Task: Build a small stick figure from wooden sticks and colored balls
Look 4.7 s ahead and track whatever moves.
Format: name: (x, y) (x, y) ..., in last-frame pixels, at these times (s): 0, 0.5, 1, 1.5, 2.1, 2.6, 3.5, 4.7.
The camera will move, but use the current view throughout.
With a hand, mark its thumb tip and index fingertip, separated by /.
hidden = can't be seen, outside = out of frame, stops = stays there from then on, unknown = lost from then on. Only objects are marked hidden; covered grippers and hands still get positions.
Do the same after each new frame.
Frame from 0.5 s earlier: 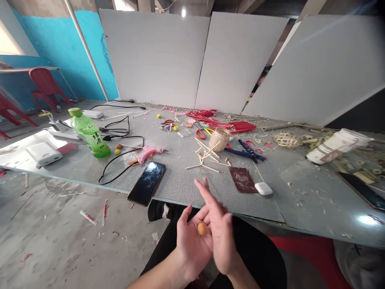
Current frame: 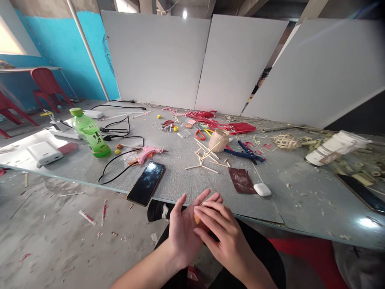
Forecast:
small orange clay ball: (197, 218) (215, 184) (213, 148) (215, 152) (211, 153) (210, 154) (212, 154) (213, 156)
left hand: (190, 194)/(211, 190) (225, 188)/(231, 186) (210, 144)/(218, 156) (208, 159)/(209, 156) stops
right hand: (199, 225)/(191, 209) (218, 189)/(214, 177) (217, 150)/(214, 144) (217, 154)/(215, 149) (213, 157)/(211, 152) (212, 158)/(210, 152) (206, 156)/(208, 143) (206, 156)/(207, 147)

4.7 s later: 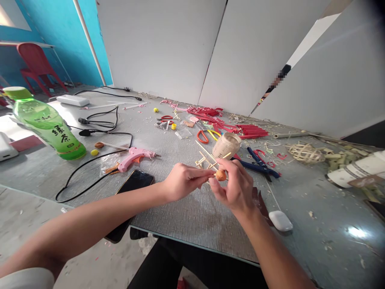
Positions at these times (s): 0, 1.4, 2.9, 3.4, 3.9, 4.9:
small orange clay ball: (220, 175) (219, 173) (212, 159) (203, 168) (194, 160) (211, 160)
wooden stick frame with square end: (208, 161) (208, 161) (195, 152) (190, 155) (187, 146) (191, 151)
left hand: (211, 177)/(215, 175) (210, 178)/(216, 174) (199, 163)/(201, 162) (197, 167)/(197, 167) (191, 155)/(192, 155) (195, 166)/(197, 164)
right hand: (211, 176)/(213, 162) (213, 175)/(212, 163) (224, 170)/(226, 153) (218, 172)/(214, 164) (201, 166)/(199, 158) (212, 164)/(211, 160)

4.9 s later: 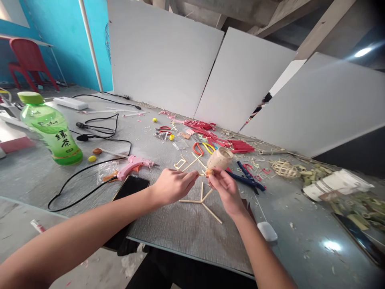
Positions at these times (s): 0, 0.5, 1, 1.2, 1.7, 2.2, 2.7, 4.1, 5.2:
small orange clay ball: (209, 173) (204, 175) (204, 175) (204, 174) (201, 176) (203, 179) hidden (207, 174) (212, 188)
wooden stick frame with square end: (191, 163) (189, 162) (188, 162) (188, 164) (185, 163) (192, 169) (199, 171) (201, 163) (194, 163)
left hand: (195, 177)/(196, 176) (193, 179)/(193, 178) (194, 178)/(192, 179) (194, 179)/(191, 180) (191, 179)/(188, 182) (194, 183)/(190, 185) (199, 185)/(193, 191) (196, 177)/(199, 176) (200, 187)/(202, 184)
right hand: (210, 176)/(208, 173) (204, 182)/(204, 172) (205, 180)/(204, 171) (205, 179)/(202, 171) (201, 180)/(200, 174) (201, 185)/(199, 170) (203, 181)/(203, 187) (218, 181)/(210, 174) (206, 189)/(212, 180)

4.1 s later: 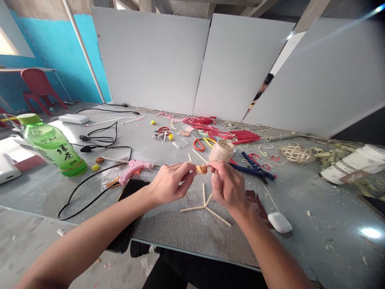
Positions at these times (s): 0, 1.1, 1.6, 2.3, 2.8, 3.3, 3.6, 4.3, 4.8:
small orange clay ball: (203, 169) (209, 182) (209, 180) (208, 177) (208, 180) (208, 183) (210, 181) (205, 180) (206, 180)
wooden stick frame with square end: (196, 159) (189, 160) (191, 164) (198, 166) (198, 171) (196, 167) (189, 162) (190, 163) (196, 171)
left hand: (192, 174)/(195, 173) (197, 183)/(199, 180) (199, 187)/(199, 188) (199, 183)/(202, 181) (200, 189)/(202, 190) (199, 186)/(201, 185) (197, 184)/(192, 190) (197, 186)/(200, 184) (200, 188)/(198, 191)
right hand: (213, 175)/(206, 168) (202, 184)/(209, 175) (205, 178)/(207, 184) (228, 176)/(216, 172) (209, 180)/(207, 184) (211, 175)/(208, 185) (200, 175)/(210, 183) (210, 174)/(208, 183) (206, 183)/(206, 184)

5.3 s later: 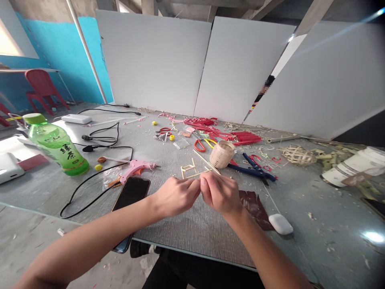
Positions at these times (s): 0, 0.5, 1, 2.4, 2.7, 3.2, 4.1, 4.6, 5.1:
small orange clay ball: (207, 179) (209, 178) (205, 176) (205, 177) (202, 171) (204, 175) (193, 162) (187, 155) (187, 150)
wooden stick frame with square end: (196, 169) (197, 169) (194, 164) (192, 163) (192, 162) (193, 163) (194, 164) (199, 167) (202, 174)
left hand: (198, 187)/(196, 192) (199, 183)/(200, 183) (194, 179)/(198, 176) (192, 180)/(197, 175) (193, 175)/(195, 172) (195, 179)/(198, 175) (194, 179)/(197, 177) (184, 163)/(185, 163) (190, 157)/(189, 163)
right hand: (203, 179)/(200, 182) (222, 174)/(212, 160) (205, 183)/(204, 171) (217, 177)/(209, 165) (205, 181)/(206, 166) (201, 183)/(202, 170) (206, 181)/(199, 174) (213, 176)/(215, 161) (234, 168)/(228, 159)

